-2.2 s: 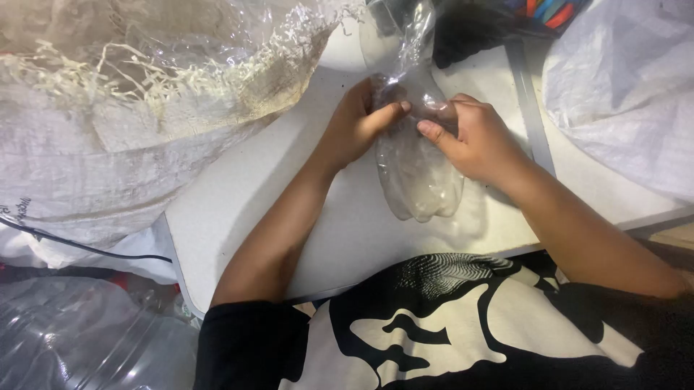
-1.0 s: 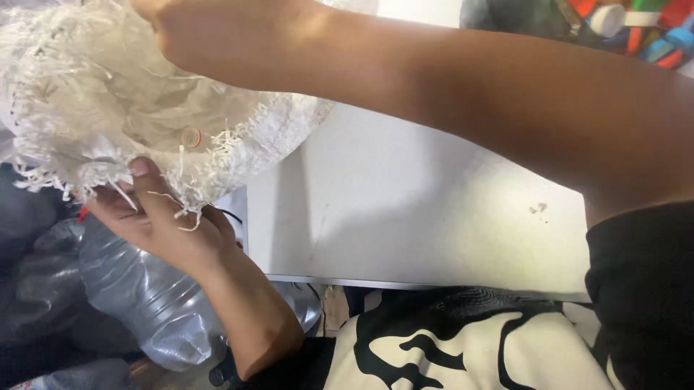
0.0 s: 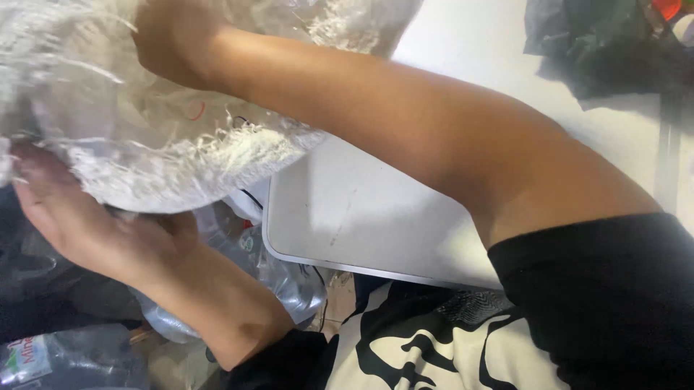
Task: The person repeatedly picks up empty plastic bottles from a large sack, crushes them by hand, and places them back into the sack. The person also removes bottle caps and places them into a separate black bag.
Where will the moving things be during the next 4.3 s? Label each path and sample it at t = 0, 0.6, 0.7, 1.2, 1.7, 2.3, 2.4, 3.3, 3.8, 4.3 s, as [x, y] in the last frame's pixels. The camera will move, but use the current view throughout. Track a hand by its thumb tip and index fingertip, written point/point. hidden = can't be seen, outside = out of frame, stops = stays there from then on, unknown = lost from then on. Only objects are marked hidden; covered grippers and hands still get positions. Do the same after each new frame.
small crumpled clear bottle with red neck ring: hidden hidden hidden hidden hidden [619, 140] [622, 139] [608, 150] [618, 148] [607, 153]
red bottle cap: hidden hidden hidden hidden hidden outside outside [682, 113] outside outside
left hand: [17, 158]/[7, 105] [122, 181]/[115, 111] [174, 216]/[181, 173] [585, 169]/[601, 172] [552, 162]/[562, 162] [571, 170]/[586, 130] [568, 163]/[580, 124] [552, 178]/[564, 141] [563, 178]/[559, 152] [544, 147]/[579, 179]
right hand: [171, 38]/[173, 31] [359, 84]/[351, 79] [558, 152]/[558, 143] outside unknown

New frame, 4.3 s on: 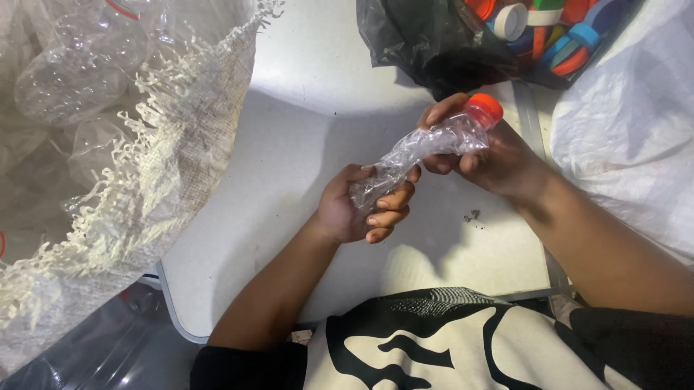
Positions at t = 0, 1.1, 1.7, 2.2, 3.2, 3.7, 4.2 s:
small crumpled clear bottle with red neck ring: [414, 154] [429, 151] [434, 187] [434, 154] [391, 194] [351, 240] [337, 190]
red bottle cap: [484, 108] [512, 101] [528, 176] [530, 99] [427, 165] [417, 177] hidden
left hand: [366, 163]/[414, 177] [397, 188]/[384, 149] [385, 186]/[420, 205] [392, 183]/[377, 161] [388, 205]/[390, 171] [369, 213]/[392, 207] [341, 166]/[346, 138]
right hand: [471, 167]/[431, 126] [472, 125]/[478, 120] [471, 217]/[479, 152] [497, 116]/[507, 133] [409, 172]/[427, 158] [425, 198]/[410, 181] unknown

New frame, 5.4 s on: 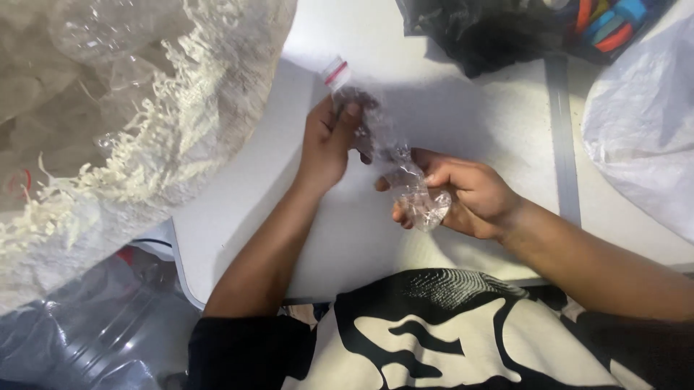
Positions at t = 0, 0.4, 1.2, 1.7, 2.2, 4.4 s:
small crumpled clear bottle with red neck ring: [388, 149] [390, 126] [389, 130] [429, 7] hidden hidden
left hand: [354, 104]/[370, 104] [362, 104]/[373, 103] [348, 109]/[362, 105] [395, 136]/[398, 127] [399, 133]/[398, 129] [396, 134]/[402, 132]
right hand: [431, 175]/[388, 157] [417, 173]/[423, 135] [449, 162]/[420, 146] [538, 96]/[522, 27] unknown

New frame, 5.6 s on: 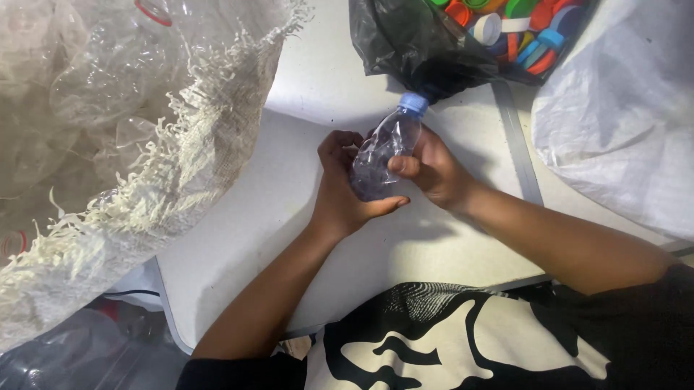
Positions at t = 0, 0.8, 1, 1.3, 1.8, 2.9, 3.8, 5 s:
crumpled clear bottle with blue neck ring: [385, 152] [414, 159] [413, 163] [409, 142] [398, 145] [406, 130] [413, 148] [433, 125]
light blue bottle cap: [413, 103] [457, 80] [452, 79] [462, 82] [467, 108] hidden hidden hidden
left hand: [404, 196]/[348, 131] [370, 217]/[414, 206] [364, 218]/[419, 215] [396, 202]/[382, 159] [372, 192]/[357, 150] [385, 181]/[358, 139] [365, 206]/[406, 191] [388, 190]/[378, 157]
right hand: [399, 162]/[382, 133] [438, 139]/[422, 116] [441, 140]/[419, 117] [440, 142]/[415, 107] [475, 95]/[492, 126] [415, 153]/[391, 122] [435, 119]/[414, 115] [463, 95]/[452, 88]

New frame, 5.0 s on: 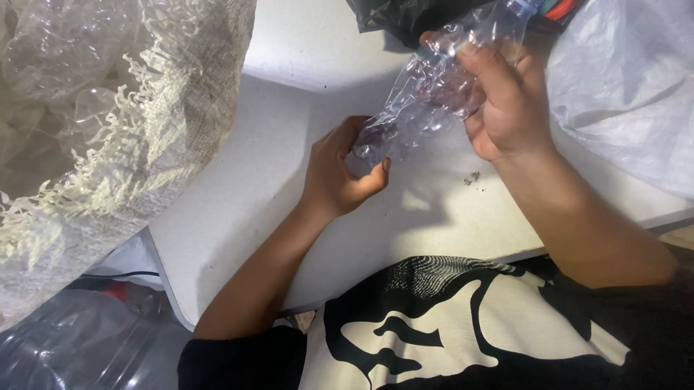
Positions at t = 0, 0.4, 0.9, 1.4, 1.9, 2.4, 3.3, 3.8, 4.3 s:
crumpled clear bottle with blue neck ring: [439, 87] [437, 91] [402, 57] outside outside outside stops
left hand: [388, 161]/[377, 125] [389, 173]/[389, 151] [405, 169]/[365, 116] [393, 153]/[395, 126] [389, 157]/[389, 139] [389, 155]/[395, 135] [405, 108]/[406, 106] [419, 127]/[418, 123] [412, 124]/[415, 108]
right hand: [472, 47]/[459, 38] [458, 49]/[441, 49] [401, 131]/[412, 49] [163, 52]/outside outside [10, 99]/outside [689, 13]/[669, 17] outside [590, 92]/[652, 40]

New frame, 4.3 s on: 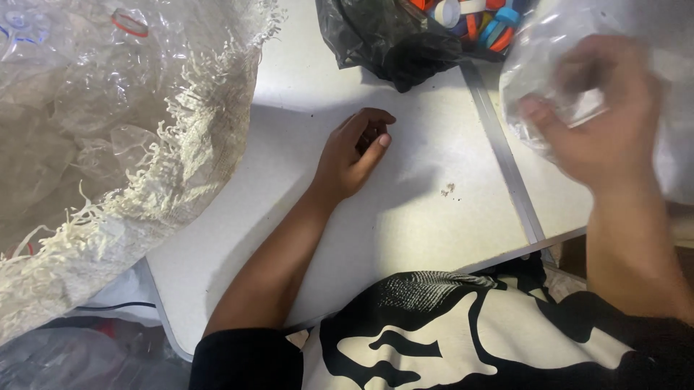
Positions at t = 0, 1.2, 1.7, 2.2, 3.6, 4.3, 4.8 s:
clear bottle with orange neck ring: [553, 70] [406, 122] [411, 122] [411, 118] [411, 117] [419, 108] [409, 128]
orange bottle cap: hidden [447, 97] [453, 70] [433, 57] [477, 86] [486, 78] [476, 82]
left hand: [389, 137]/[390, 125] [416, 168]/[401, 123] [413, 177]/[411, 134] [407, 175]/[411, 129] [389, 162]/[370, 107] [395, 145]/[370, 115] [362, 128]/[379, 152]
right hand: [528, 104]/[565, 63] [412, 122]/[407, 95] [432, 100]/[420, 99] [433, 83]/[414, 98] [476, 66]/[489, 92] [490, 57]/[501, 88] [496, 101]/[474, 61]

